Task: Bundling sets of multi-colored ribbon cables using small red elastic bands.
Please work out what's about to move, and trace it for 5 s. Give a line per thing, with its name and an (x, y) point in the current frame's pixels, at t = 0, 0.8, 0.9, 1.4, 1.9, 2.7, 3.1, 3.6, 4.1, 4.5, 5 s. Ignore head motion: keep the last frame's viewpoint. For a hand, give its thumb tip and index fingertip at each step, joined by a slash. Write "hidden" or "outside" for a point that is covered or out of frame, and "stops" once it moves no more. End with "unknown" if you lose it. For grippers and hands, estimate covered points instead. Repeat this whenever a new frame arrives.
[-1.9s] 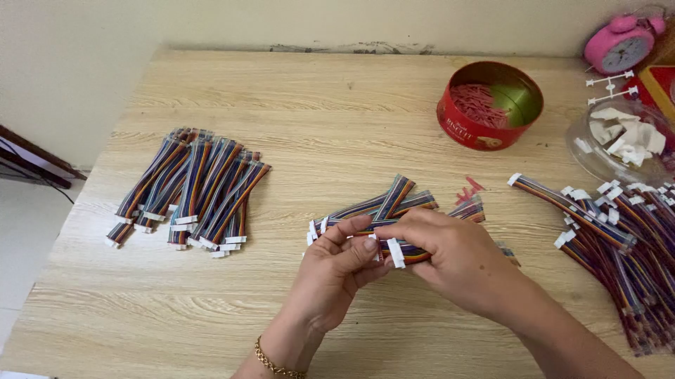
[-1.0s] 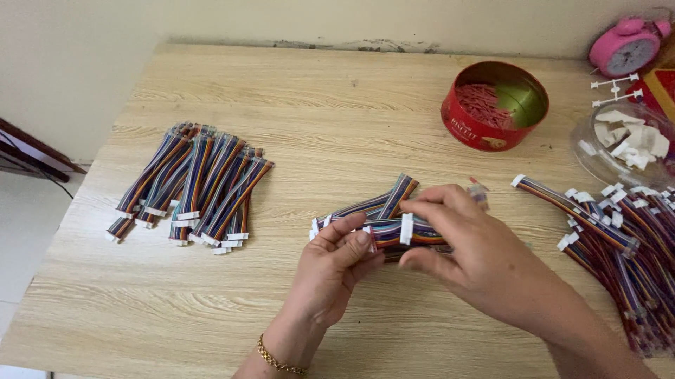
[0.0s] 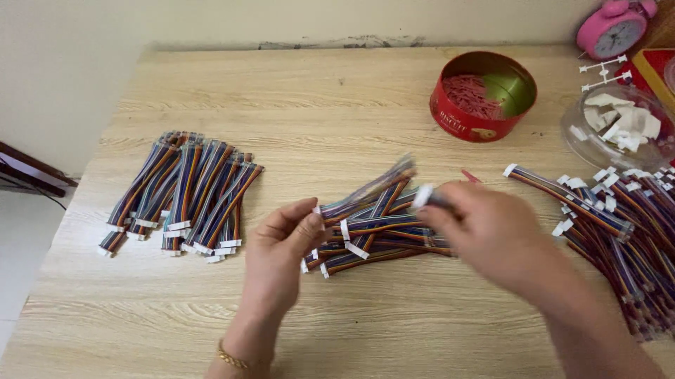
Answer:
small bunch of ribbon cables: (382, 234) (356, 231) (352, 241) (219, 117) hidden hidden hidden hidden hidden (164, 185) (164, 185)
large bunch of ribbon cables: (629, 248) (629, 248) (629, 248) (629, 248) (629, 248) (629, 248) outside outside (661, 292) (627, 282) (318, 118)
ribbon cable with white connector: (464, 214) (500, 238) (494, 233) (536, 248) (663, 264) outside outside outside outside outside (369, 82)
left hand: (315, 218)/(317, 204) (351, 247)/(350, 218) (348, 235)/(350, 227) (239, 165)/(218, 165) (242, 174)/(245, 160) (534, 192)/(537, 185) (609, 246)/(656, 221) outside/(636, 247) (659, 330)/(578, 257) outside/(586, 256) (358, 144)/(306, 142)
right hand: (418, 214)/(430, 212) (473, 252)/(476, 233) (467, 250)/(468, 236) (504, 258)/(511, 250) (609, 262)/(625, 259) outside outside outside (659, 267)/(631, 271) outside/(665, 259) (345, 86)/(353, 90)

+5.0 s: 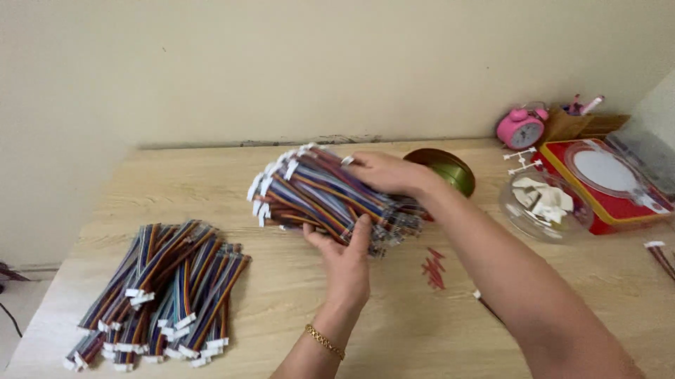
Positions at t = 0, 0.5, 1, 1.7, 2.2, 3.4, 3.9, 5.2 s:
large bunch of ribbon cables: (332, 198) (334, 195) (352, 198) stops
ribbon cable with white connector: (361, 165) (379, 160) (560, 360) (469, 345) (447, 333) (469, 259) (484, 269) (435, 353)
ribbon cable with white connector: (496, 314) (496, 314) (514, 337) (413, 322) (421, 328) (404, 344) (404, 340) (437, 329)
left hand: (362, 218)/(308, 217) (372, 203)/(329, 201) (380, 226)/(338, 206) (366, 312)/(370, 316) (363, 323)/(369, 316) (351, 334)/(355, 333) (352, 328)/(355, 327) (377, 335)/(374, 323)
right hand: (343, 169)/(345, 172) (366, 166)/(371, 163) (503, 345)/(521, 343) (429, 345)/(432, 341) (400, 334)/(397, 307) (439, 260)/(450, 256) (446, 262)/(455, 251) (399, 357)/(381, 322)

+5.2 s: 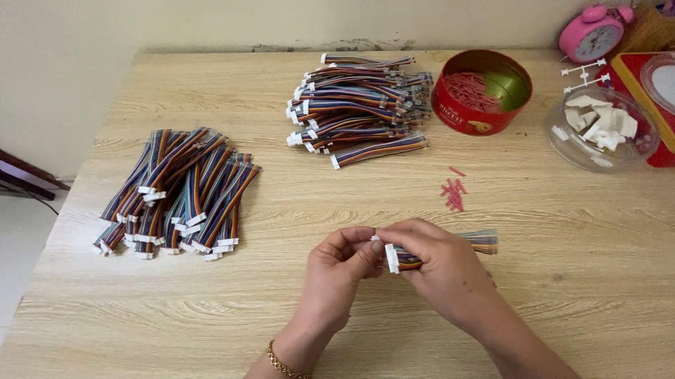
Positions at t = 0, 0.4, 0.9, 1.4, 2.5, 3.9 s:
ribbon cable with white connector: (432, 265) (435, 270) (447, 263) (441, 269) (449, 268) (451, 259)
left hand: (375, 245)/(374, 235) (374, 248)/(368, 224) (370, 244)/(368, 226) (378, 254)/(369, 218) (381, 255)/(363, 214) (381, 255)/(364, 226)
right hand: (395, 267)/(379, 233) (394, 277)/(382, 234) (404, 274)/(380, 235) (400, 279)/(381, 241) (400, 283)/(389, 243) (398, 282)/(393, 244)

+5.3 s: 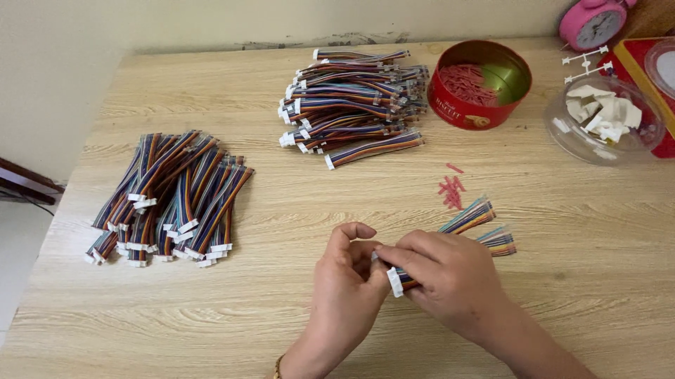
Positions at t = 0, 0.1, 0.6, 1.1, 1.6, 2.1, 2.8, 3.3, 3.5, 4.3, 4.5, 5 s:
left hand: (382, 261)/(372, 234) (383, 258)/(372, 233) (378, 250)/(372, 224) (385, 252)/(375, 231) (383, 252)/(373, 230) (385, 248)/(389, 239) (386, 248)/(390, 236) (382, 247)/(392, 239) (379, 245)/(390, 239) (374, 243)/(388, 242) (379, 246)/(393, 245) (361, 236)/(374, 237)
right hand: (396, 281)/(379, 251) (399, 280)/(379, 249) (414, 277)/(396, 239) (398, 276)/(387, 246) (397, 271)/(385, 245) (404, 271)/(387, 239) (414, 276)/(390, 237) (401, 277)/(389, 238) (403, 272)/(386, 237) (402, 268)/(384, 237) (402, 269)/(386, 238) (402, 274)/(406, 225)

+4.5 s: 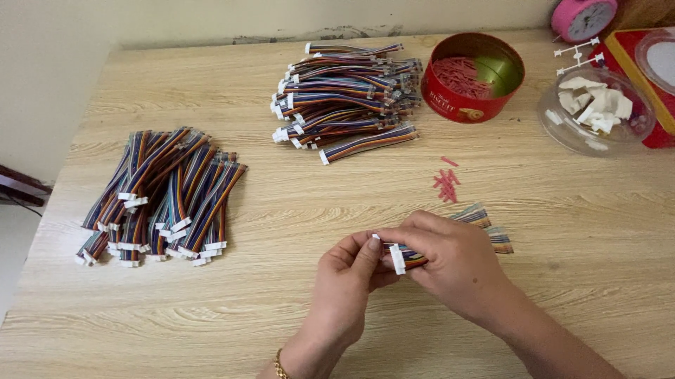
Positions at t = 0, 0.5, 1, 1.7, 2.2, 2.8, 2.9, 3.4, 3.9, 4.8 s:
ribbon cable with white connector: (448, 251) (452, 252) (462, 258) (483, 166) (465, 159) (458, 222) (458, 242) (443, 258) (459, 252) (452, 253)
ribbon cable with white connector: (435, 230) (426, 221) (421, 213) (390, 258) (390, 258) (390, 258) (390, 258) (390, 258) hidden hidden
ribbon cable with white connector: (368, 142) (368, 142) (368, 142) (368, 142) (368, 150) (366, 181) (361, 185) (419, 212) (434, 227) (435, 229)
left hand: (375, 241)/(388, 241) (356, 232)/(370, 233) (375, 253)/(382, 245) (330, 198)/(321, 188) (331, 165)/(320, 156) (323, 192)/(314, 181) (321, 194)/(317, 188) (355, 224)/(362, 212) (375, 239)/(374, 219) (374, 242)/(372, 220)
right hand: (398, 264)/(381, 233) (398, 269)/(401, 219) (392, 258)/(411, 258) (447, 168)/(463, 164) (454, 163)/(465, 160) (421, 220)/(412, 211) (417, 224)/(414, 218) (397, 257)/(388, 231) (404, 266)/(385, 222) (400, 273)/(380, 233)

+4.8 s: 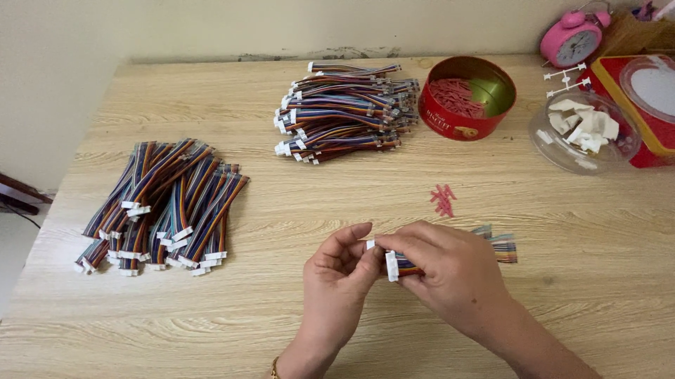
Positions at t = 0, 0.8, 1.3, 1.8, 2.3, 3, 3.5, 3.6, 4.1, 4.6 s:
ribbon cable with white connector: (432, 238) (434, 242) (433, 243) (429, 249) (426, 250) (434, 242) (445, 240) (444, 240) (439, 237) (445, 235)
left hand: (374, 249)/(372, 229) (372, 253)/(384, 252) (373, 247)/(387, 252) (369, 249)/(382, 254) (372, 247)/(383, 252) (378, 247)/(389, 250) (390, 256)/(388, 254) (392, 254)/(388, 254) (384, 249)/(387, 244) (384, 245)/(385, 239)
right hand: (399, 280)/(380, 240) (406, 282)/(383, 245) (415, 283)/(381, 243) (406, 286)/(384, 239) (406, 277)/(383, 240) (406, 283)/(385, 242) (398, 288)/(380, 246) (399, 286)/(380, 247) (397, 273)/(384, 243) (391, 265)/(384, 237)

